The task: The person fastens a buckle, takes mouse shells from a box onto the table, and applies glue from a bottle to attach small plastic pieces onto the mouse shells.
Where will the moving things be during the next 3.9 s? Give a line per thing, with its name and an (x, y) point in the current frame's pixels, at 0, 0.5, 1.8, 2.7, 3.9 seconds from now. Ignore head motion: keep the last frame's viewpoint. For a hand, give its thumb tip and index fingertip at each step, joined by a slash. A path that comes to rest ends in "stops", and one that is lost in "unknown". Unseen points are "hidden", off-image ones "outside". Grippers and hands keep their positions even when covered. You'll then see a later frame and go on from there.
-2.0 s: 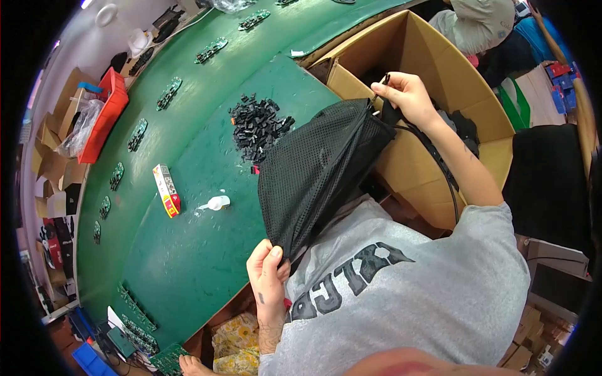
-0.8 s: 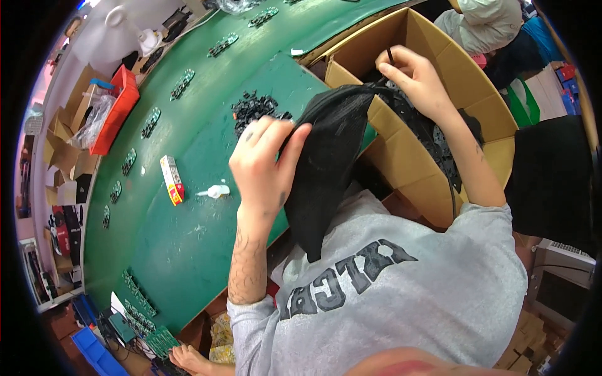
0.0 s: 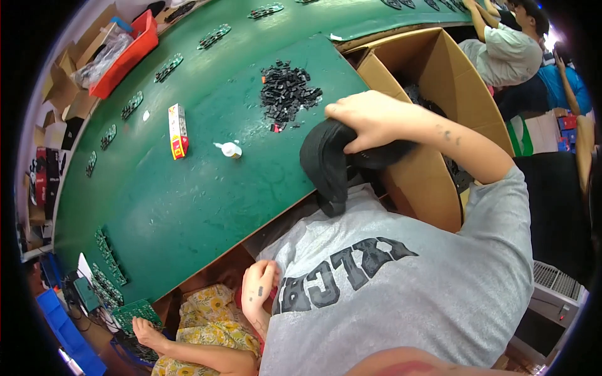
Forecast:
black mesh waist bag: (339, 158) (420, 215) (417, 208) (420, 210) (479, 178)
left hand: (271, 260)/(276, 270) (142, 326)/(136, 317) (151, 322)/(146, 312) (162, 338)/(157, 334) (111, 288)/(109, 283)
right hand: (353, 148)/(336, 116) (417, 212)/(411, 196) (422, 200)/(411, 208) (423, 200)/(412, 206) (511, 107)/(505, 103)

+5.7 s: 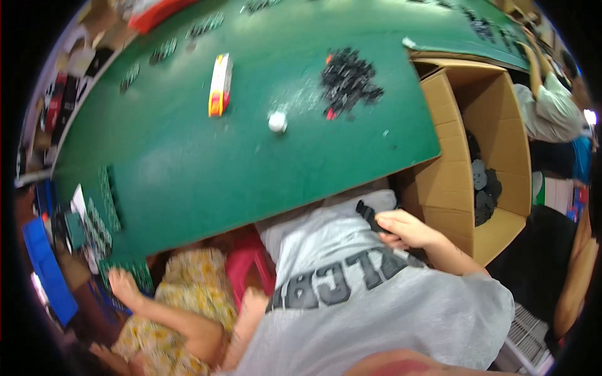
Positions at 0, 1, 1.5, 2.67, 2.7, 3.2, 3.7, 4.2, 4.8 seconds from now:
left hand: (227, 293)/(223, 294) (281, 256)/(274, 244) (297, 235)/(290, 235) (327, 228)/(317, 224) (325, 229)/(317, 223) (293, 238)/(301, 225) (294, 224)/(296, 217) (283, 224)/(292, 217) (335, 180)/(341, 150)
right hand: (378, 220)/(388, 235) (336, 221)/(341, 214) (343, 225)/(349, 218) (352, 225)/(353, 217) (354, 227)/(356, 217) (476, 158)/(485, 144) (441, 112)/(447, 115) (429, 144)/(436, 123) (451, 130)/(453, 120)

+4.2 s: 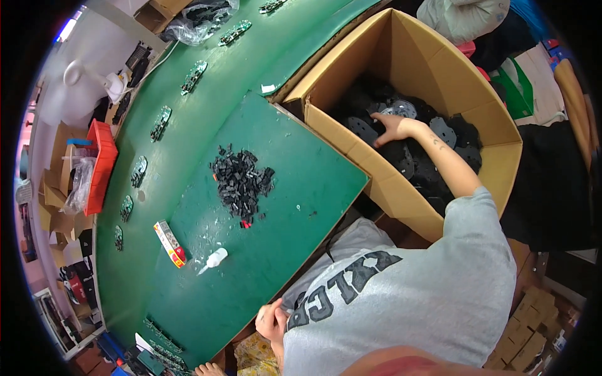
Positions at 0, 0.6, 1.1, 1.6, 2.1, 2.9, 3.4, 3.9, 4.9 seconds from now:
small white glue bottle: (216, 258) (216, 258) (216, 258) (220, 252) (192, 301) (189, 305) stops
black mouse shell: hidden hidden hidden hidden hidden (203, 246) (247, 259) (256, 249) (256, 249)
black mouse shell: hidden hidden hidden hidden hidden hidden (194, 280) (253, 260) (255, 254)
black mouse shell: hidden hidden hidden hidden hidden (217, 307) (217, 307) (217, 307) (217, 291)
dark grey mouse shell: hidden hidden hidden hidden (434, 67) (190, 260) (194, 268) stops
left hand: (277, 305)/(279, 298) (290, 258)/(275, 240) (288, 220)/(242, 208) (229, 247)/(215, 243) (200, 293)/(193, 295) (228, 265)/(193, 275) (203, 291)/(186, 293) (238, 255)/(222, 246) (241, 284)/(223, 283)
right hand: (372, 146)/(370, 115) (382, 118)/(378, 104) (352, 110)/(352, 93) (365, 104)/(364, 95) (436, 58)/(442, 52) (198, 252)/(194, 229) (274, 253)/(266, 265) (300, 197)/(293, 188) (314, 199)/(310, 194)

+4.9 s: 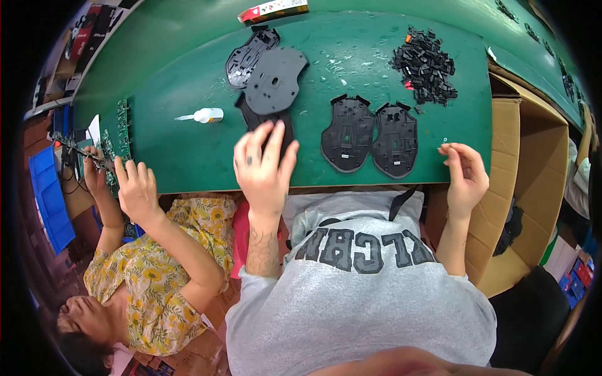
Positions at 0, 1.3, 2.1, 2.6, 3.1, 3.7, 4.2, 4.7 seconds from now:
black mouse shell: (273, 127) (299, 141) stops
left hand: (292, 145)/(280, 125) (386, 192)/(410, 177) (362, 196)/(382, 184) (359, 196)/(371, 172) (358, 195)/(370, 172) (361, 192)/(372, 169) (314, 188)/(318, 173) (320, 185)/(322, 167)
right hand: (451, 151)/(453, 145) (421, 161)/(424, 156) (445, 106)/(450, 103) (387, 158)/(386, 150) (374, 155)/(374, 147) (442, 112)/(443, 104) (403, 141)/(405, 138) (331, 158)/(325, 147)

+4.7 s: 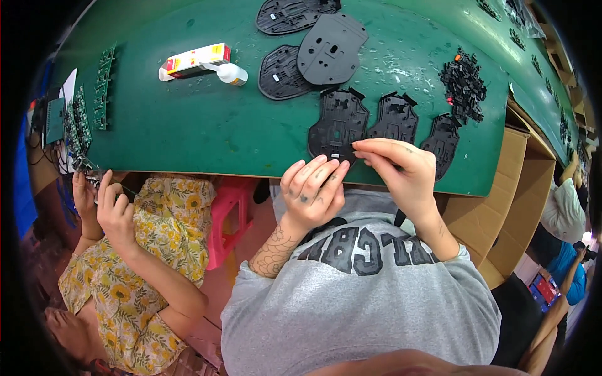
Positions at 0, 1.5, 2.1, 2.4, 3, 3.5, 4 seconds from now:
small white glue bottle: (231, 74) (227, 71) (483, 201) (471, 204) (468, 213) (440, 205) (405, 208)
left hand: (336, 182)/(345, 164) (241, 72)/(199, 64) (409, 210)/(428, 194) (404, 201)/(426, 189) (385, 209)/(406, 195) (374, 209)/(391, 192) (338, 208)/(348, 189)
right hand: (363, 156)/(360, 143) (370, 150)/(375, 137) (477, 189)/(477, 187) (462, 186)/(467, 192) (452, 198)/(461, 197) (418, 190)/(438, 192) (371, 201)/(403, 193)

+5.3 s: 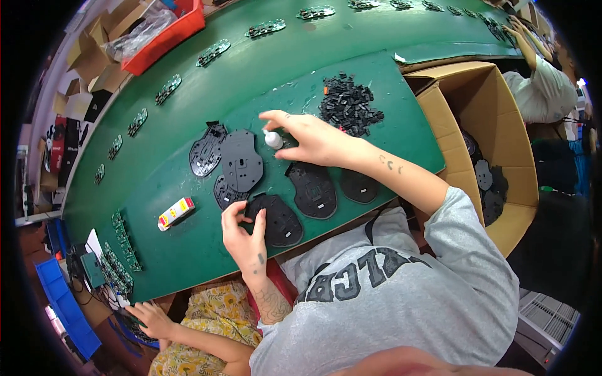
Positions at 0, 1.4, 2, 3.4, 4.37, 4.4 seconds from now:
black mouse shell: (275, 221) (334, 176) (394, 102) hidden hidden hidden
left hand: (263, 212)/(244, 205) (320, 171)/(304, 141) (320, 176)/(291, 142) (297, 195)/(271, 172) (292, 182)/(280, 168) (292, 183)/(281, 168)
right hand: (281, 146)/(267, 118) (348, 175)/(349, 163) (401, 93)/(396, 95) (445, 6)/(438, 5) (343, 97)/(331, 87) (346, 116)/(334, 107)

